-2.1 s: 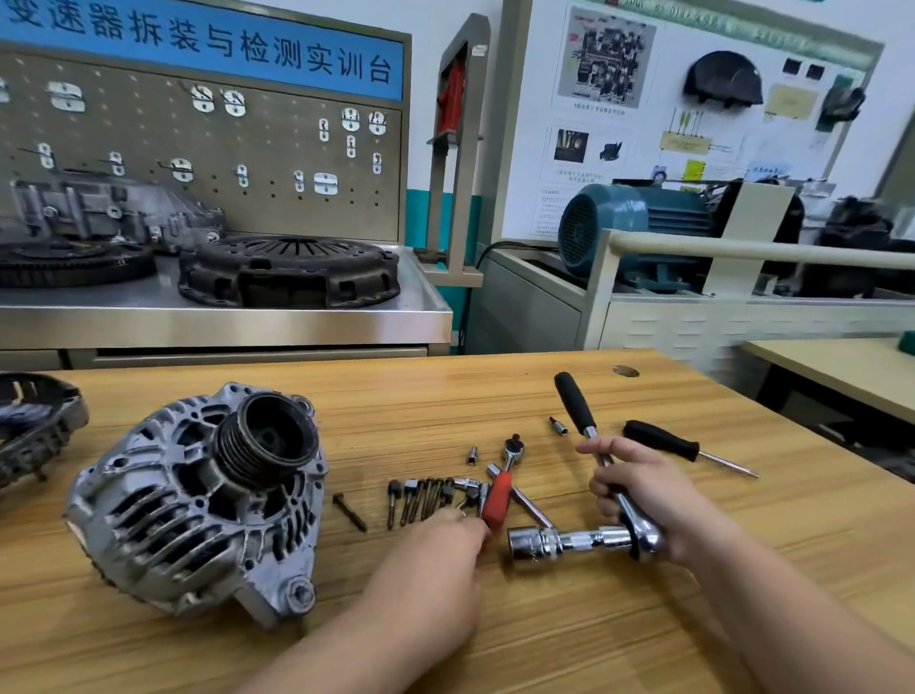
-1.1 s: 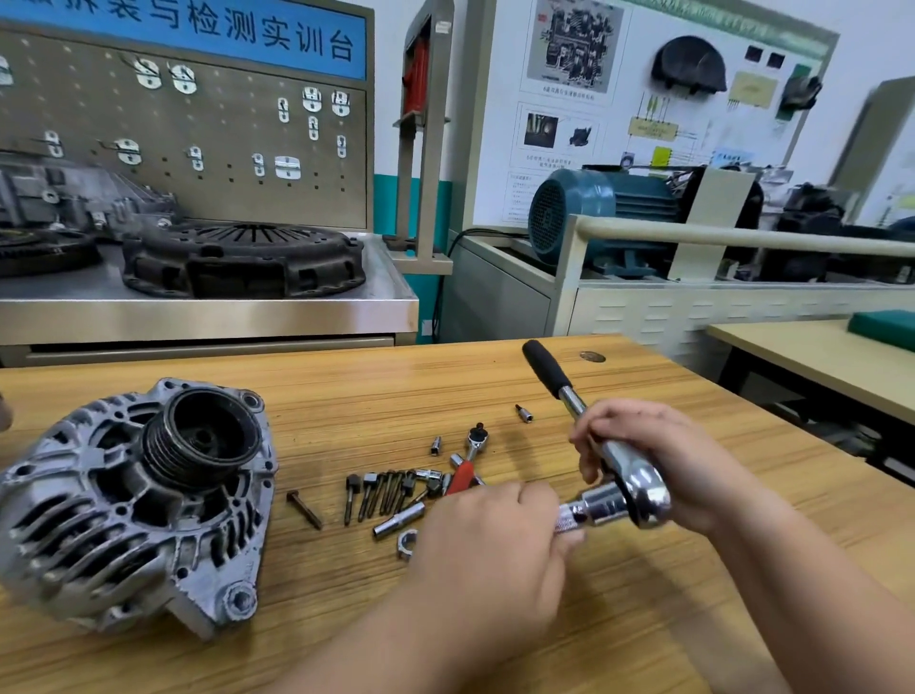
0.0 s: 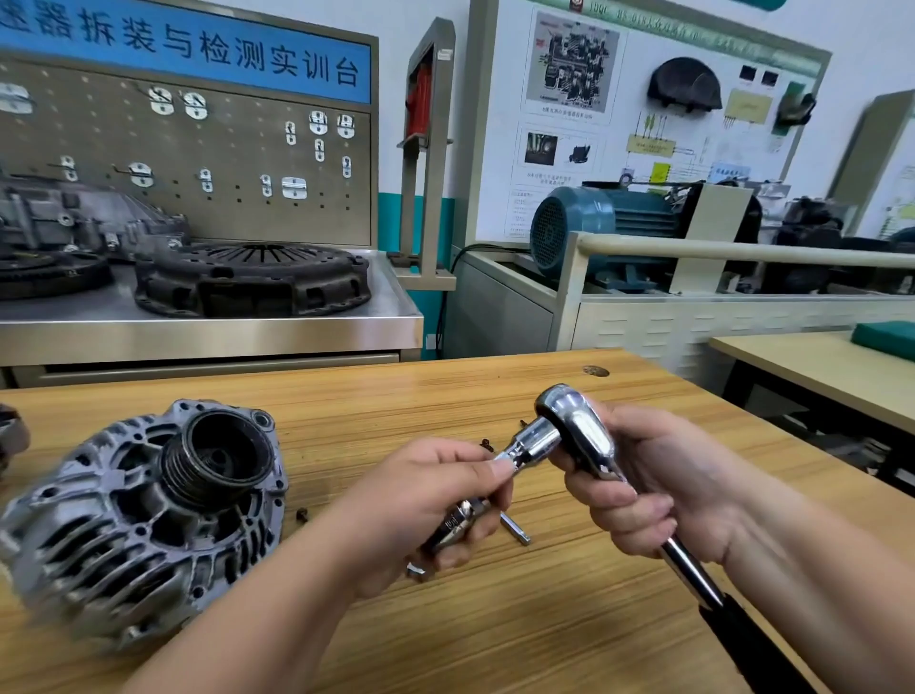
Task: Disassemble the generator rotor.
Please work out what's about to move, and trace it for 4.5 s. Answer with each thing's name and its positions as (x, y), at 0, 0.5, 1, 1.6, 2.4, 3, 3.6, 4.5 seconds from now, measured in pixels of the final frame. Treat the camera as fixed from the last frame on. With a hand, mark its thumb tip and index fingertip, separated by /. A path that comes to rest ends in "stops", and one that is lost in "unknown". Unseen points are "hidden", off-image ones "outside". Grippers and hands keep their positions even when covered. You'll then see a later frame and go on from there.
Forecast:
large ratchet wrench with black handle: (672, 551) hidden hidden hidden (583, 559) (307, 502) stops
chrome extension bar: (518, 454) hidden hidden (559, 512) (410, 505) (467, 516) (533, 403) (509, 529)
large chrome socket: (450, 529) hidden hidden hidden (400, 606) (460, 575) (372, 557) (475, 559)

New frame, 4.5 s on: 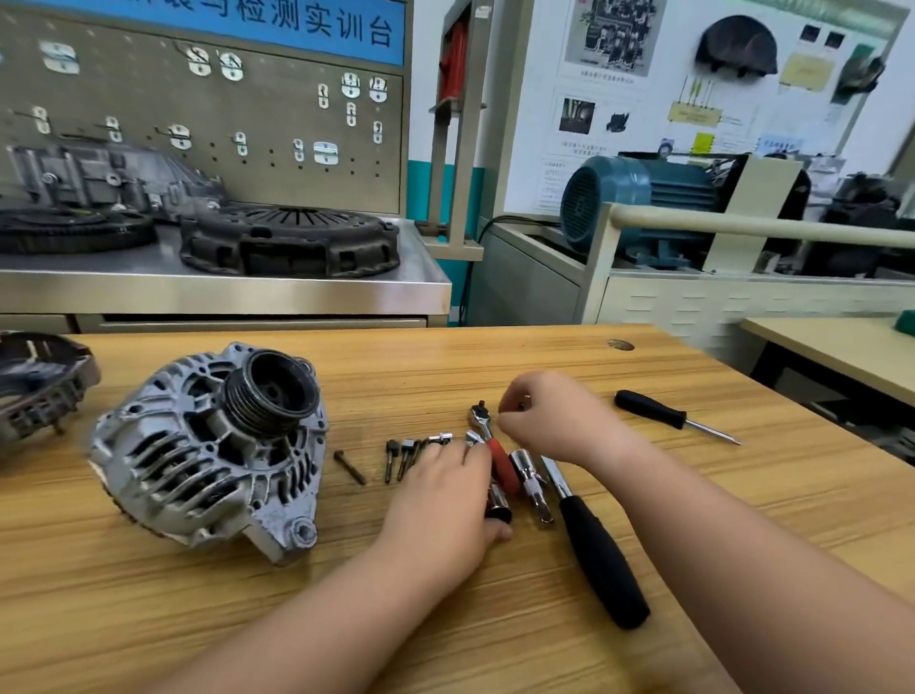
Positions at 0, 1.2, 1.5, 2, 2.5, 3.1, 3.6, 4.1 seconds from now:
large chrome socket: (496, 504) (454, 505) stops
black grooved pulley: (270, 392) (386, 371) (376, 397) (365, 411) stops
silver generator housing with rotor: (207, 455) (225, 448) (224, 445) (231, 447) (245, 453) (214, 461) (125, 468) (157, 466)
dark stator ring with copper windings: hidden (48, 415) (30, 414) (10, 434) (50, 493) outside outside hidden
left hand: (516, 508)/(492, 444) (153, 418)/(153, 368) (145, 421)/(152, 370) (150, 407)/(134, 376) (114, 420)/(161, 471) (125, 444)/(146, 447) (14, 454)/(73, 445) (85, 421)/(39, 356)
right hand: (497, 415)/(495, 413) (358, 350)/(375, 343) (358, 384)/(391, 378) (334, 369)/(353, 359) (223, 336)/(261, 346) (224, 357)/(244, 374) (141, 356)/(172, 371) (190, 375)/(231, 416)

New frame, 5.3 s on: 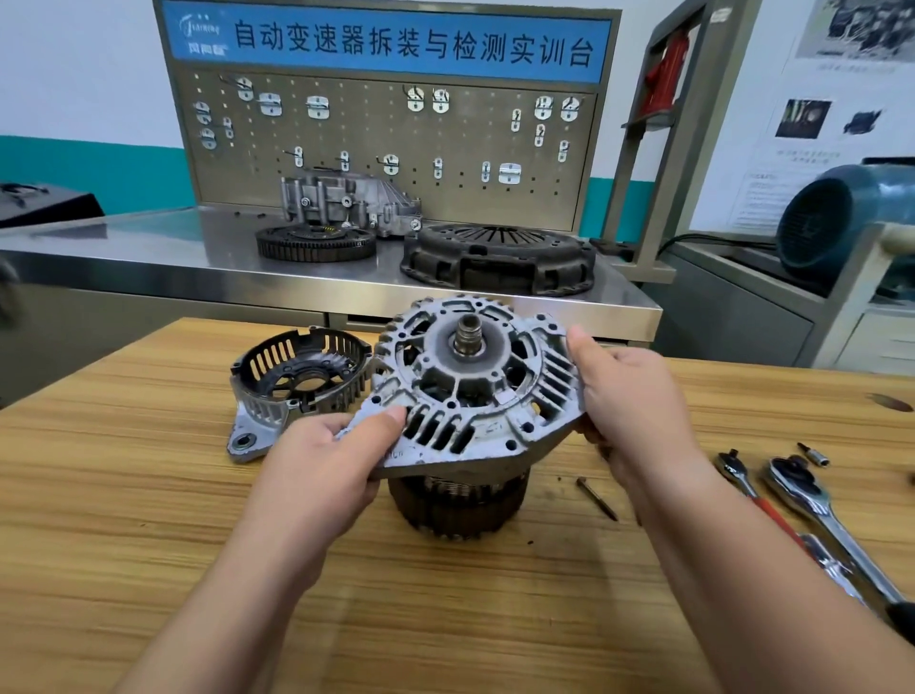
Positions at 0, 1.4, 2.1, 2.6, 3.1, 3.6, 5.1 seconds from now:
silver generator housing with rotor: (472, 386) (518, 408) (540, 452) (547, 485) (553, 506) (574, 582) (288, 460)
left hand: (398, 408)/(375, 460) (465, 456)/(434, 501) (476, 536)/(445, 548) (484, 562)/(458, 562) (469, 569)/(460, 557) outside/(522, 504) (263, 517)/(255, 418)
right hand: (565, 328)/(572, 405) (646, 358)/(621, 425) (648, 456)/(654, 491) (629, 518)/(630, 516) (639, 551)/(624, 495) (680, 661)/(623, 480) (352, 481)/(382, 402)

